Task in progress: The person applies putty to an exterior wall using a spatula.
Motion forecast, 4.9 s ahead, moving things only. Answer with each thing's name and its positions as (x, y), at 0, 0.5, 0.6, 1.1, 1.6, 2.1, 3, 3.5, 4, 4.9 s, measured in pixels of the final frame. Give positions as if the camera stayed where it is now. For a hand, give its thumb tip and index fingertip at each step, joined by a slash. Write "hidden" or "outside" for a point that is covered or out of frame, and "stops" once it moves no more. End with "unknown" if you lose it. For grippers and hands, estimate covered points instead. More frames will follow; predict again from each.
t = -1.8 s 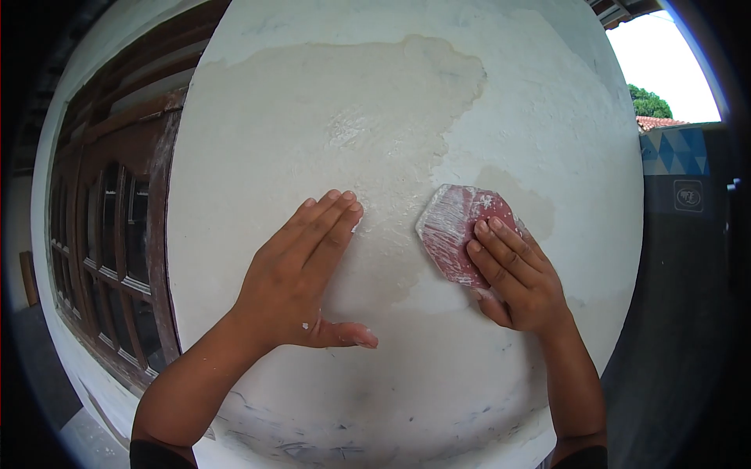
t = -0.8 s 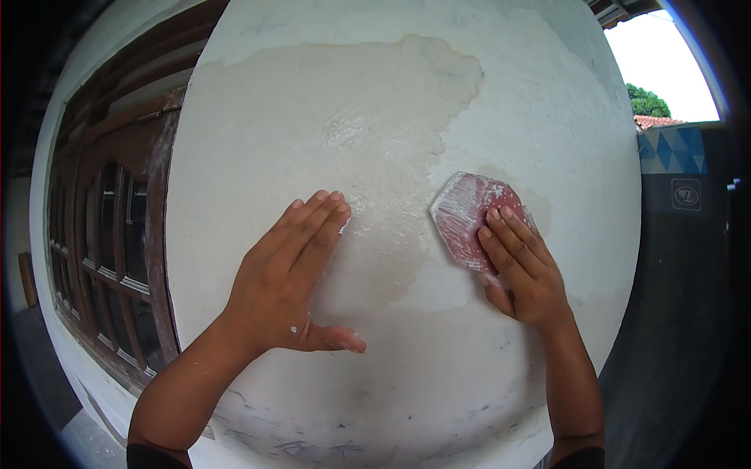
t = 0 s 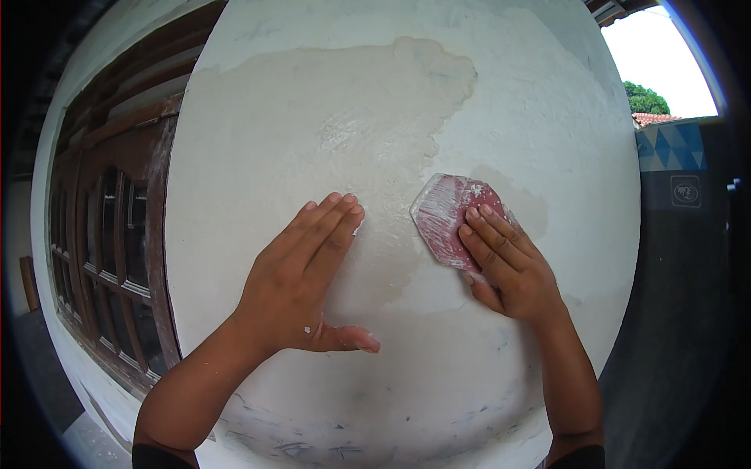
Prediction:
red plastic putty spatula: (461, 220) (471, 234) (458, 224) (438, 234) (471, 247) (458, 244) (442, 251) (454, 260) (423, 245) (509, 376)
left hand: (386, 348)/(356, 216) (376, 347)/(340, 217) (385, 345)/(350, 213) (390, 347)/(359, 219) (380, 352)/(347, 229) (381, 351)/(348, 224) (381, 350)/(348, 223) unknown
right hand: (473, 273)/(462, 228) (479, 284)/(469, 243) (470, 277)/(460, 233) (455, 287)/(444, 247) (480, 298)/(469, 263) (471, 295)/(459, 261) (456, 305)/(444, 272) (466, 312)/(458, 280) (443, 296)/(428, 263) (498, 422)/(507, 393)

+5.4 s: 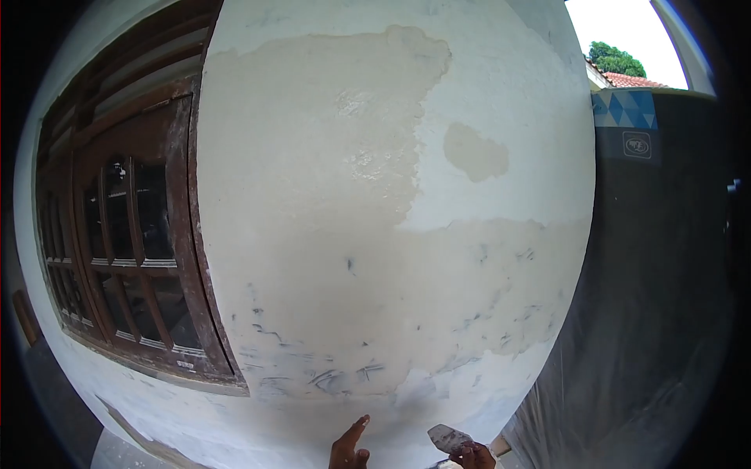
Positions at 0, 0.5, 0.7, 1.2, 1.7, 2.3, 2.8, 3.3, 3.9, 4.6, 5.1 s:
red plastic putty spatula: (452, 442) outside outside outside outside outside outside outside outside outside outside
left hand: (363, 452)/(368, 421) outside outside outside outside outside outside outside outside outside outside
right hand: (469, 447)/(463, 445) outside outside outside outside outside outside outside outside outside outside

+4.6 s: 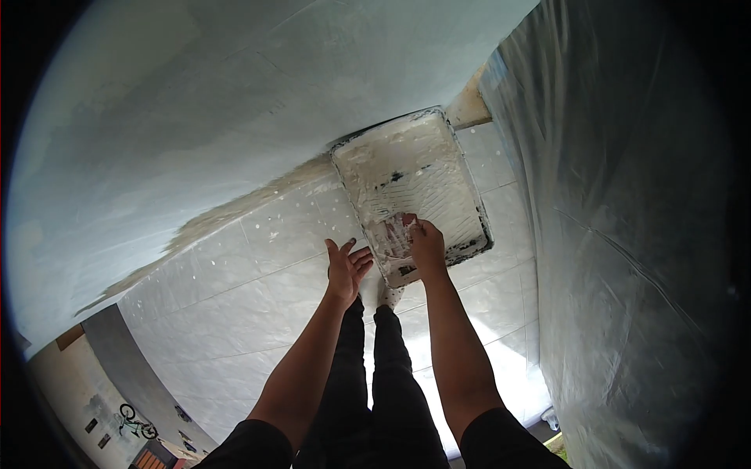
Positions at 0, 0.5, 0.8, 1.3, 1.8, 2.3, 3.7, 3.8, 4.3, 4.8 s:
red plastic putty spatula: (397, 236) (451, 270) (499, 390) hidden hidden hidden hidden hidden hidden hidden
left hand: (324, 239)/(355, 241) (239, 298)/(292, 269) (158, 364)/(234, 313) unknown
right hand: (411, 225)/(410, 225) (476, 291)/(480, 267) (520, 414)/(534, 379) unknown

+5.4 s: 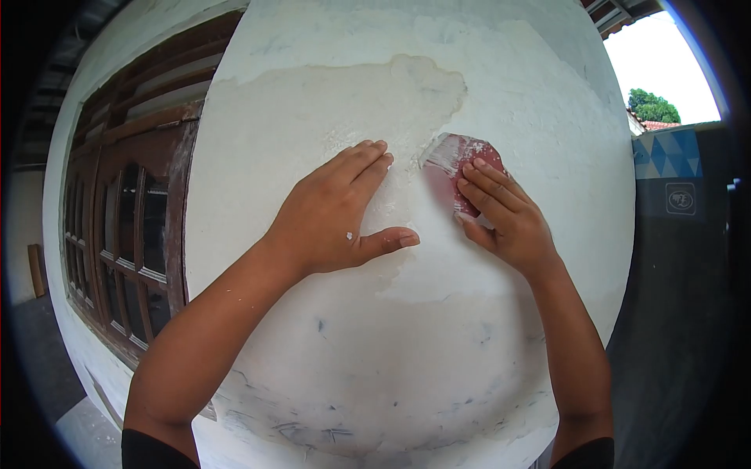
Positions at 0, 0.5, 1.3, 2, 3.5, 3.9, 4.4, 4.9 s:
red plastic putty spatula: (464, 174) (468, 172) (470, 178) (476, 187) (466, 178) (461, 177) (465, 158) (465, 179)
right hand: (465, 218)/(462, 183) (468, 215)/(464, 182) (473, 220)/(470, 191) (473, 228)/(470, 197) (463, 225)/(460, 191) (460, 222)/(456, 191) (462, 201)/(461, 171) (465, 222)/(458, 197)

